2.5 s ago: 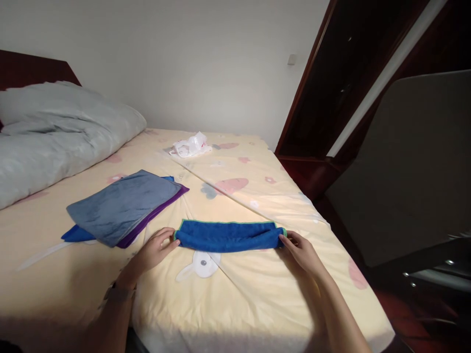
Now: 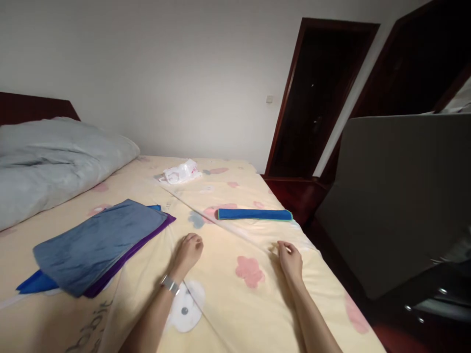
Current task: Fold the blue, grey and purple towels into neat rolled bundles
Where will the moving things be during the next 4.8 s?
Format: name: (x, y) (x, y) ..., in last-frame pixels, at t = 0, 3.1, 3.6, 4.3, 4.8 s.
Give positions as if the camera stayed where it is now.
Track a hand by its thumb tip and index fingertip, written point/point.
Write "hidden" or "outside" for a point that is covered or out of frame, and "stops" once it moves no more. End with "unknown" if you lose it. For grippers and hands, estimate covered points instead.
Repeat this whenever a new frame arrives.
grey towel with white lettering: (99, 242) hidden hidden (196, 79) (202, 239)

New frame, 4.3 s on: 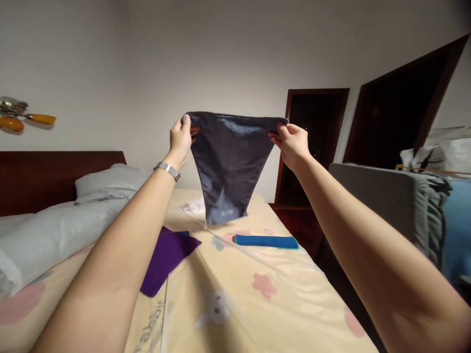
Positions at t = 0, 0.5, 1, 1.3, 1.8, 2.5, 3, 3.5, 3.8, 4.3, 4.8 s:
grey towel with white lettering: (230, 162) (232, 247) (238, 288) (240, 298) (240, 291) (241, 290) (240, 277) (240, 279) (240, 280) (242, 285) (243, 291)
left hand: (187, 116)/(193, 123) (193, 272)/(193, 267) (194, 326)/(195, 327) (203, 341)/(200, 351) (202, 341)/(199, 341) outside/(203, 341) (198, 325)/(200, 323) (204, 310)/(203, 305) (206, 315)/(205, 307) (206, 320)/(205, 322) (207, 323)/(207, 327)
right hand: (276, 121)/(280, 132) (272, 279)/(270, 285) (295, 337)/(291, 341) (294, 349)/outside (288, 342)/outside outside/(283, 351) (290, 323)/(286, 323) (284, 310)/(279, 309) (285, 317)/(283, 320) (292, 331)/(294, 336) (293, 333)/(298, 336)

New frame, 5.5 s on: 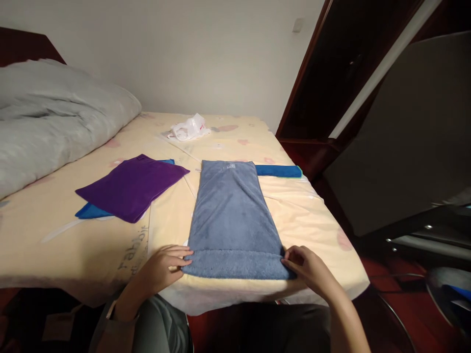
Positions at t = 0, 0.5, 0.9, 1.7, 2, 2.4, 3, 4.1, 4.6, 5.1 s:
grey towel with white lettering: (233, 220) (233, 218) (232, 208) (231, 211) (231, 215) (232, 217) (230, 206) (230, 219) (230, 215) (230, 219)
left hand: (178, 267)/(193, 264) (183, 260)/(191, 254) (193, 244)/(191, 239) (190, 243)/(187, 240) (188, 248)/(189, 249) (173, 262)/(191, 248) (191, 237)/(187, 222) (187, 247)/(185, 250) (185, 247)/(189, 238) (188, 240)/(184, 246)
right hand: (283, 258)/(286, 260) (288, 276)/(278, 262) (280, 239)/(278, 239) (277, 238)/(274, 231) (278, 244)/(277, 244) (285, 264)/(278, 244) (277, 231)/(272, 231) (274, 242)/(275, 244) (277, 241)/(273, 235) (275, 239)/(275, 243)

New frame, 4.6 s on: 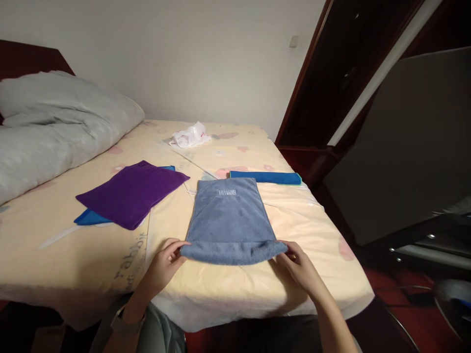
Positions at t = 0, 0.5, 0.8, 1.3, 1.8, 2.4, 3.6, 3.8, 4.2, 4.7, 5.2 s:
left hand: (184, 255)/(189, 246) (187, 248)/(183, 254) (188, 246)/(179, 259) (185, 250)/(181, 248) (174, 271)/(192, 250) (192, 226)/(187, 235) (176, 254)/(192, 233) (183, 243)/(191, 230) (189, 218)/(189, 221) (194, 217)/(186, 219) (190, 229)/(191, 218)
right hand: (278, 250)/(274, 244) (276, 247)/(275, 252) (275, 243)/(277, 240) (274, 249)/(275, 251) (280, 257)/(274, 245) (266, 222)/(266, 228) (276, 258)/(267, 239) (272, 242)/(267, 230) (266, 217)/(267, 213) (263, 219)/(264, 213) (261, 219)/(260, 218)

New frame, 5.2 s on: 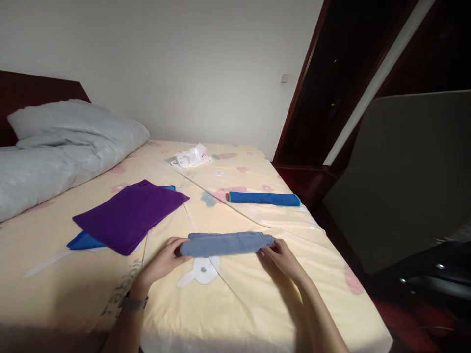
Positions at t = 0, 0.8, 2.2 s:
grey towel with white lettering: (226, 244) (244, 215) (262, 212)
left hand: (188, 255)/(190, 242) (207, 212)/(199, 207) (132, 244)/(136, 237)
right hand: (262, 245)/(261, 244) (285, 214)/(288, 213) (239, 251)/(237, 252)

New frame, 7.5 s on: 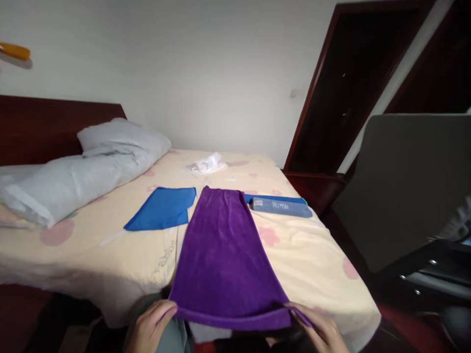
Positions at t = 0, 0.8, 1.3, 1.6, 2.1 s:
purple towel: (224, 260) (226, 240) (226, 244) stops
left hand: (173, 313)/(178, 310) (186, 272)/(184, 276) (186, 274)/(175, 289) (185, 283)/(180, 294) (182, 285)/(178, 288)
right hand: (296, 321)/(285, 310) (273, 263)/(269, 263) (276, 277)/(274, 285) (274, 279)/(277, 287) (275, 279)/(280, 289)

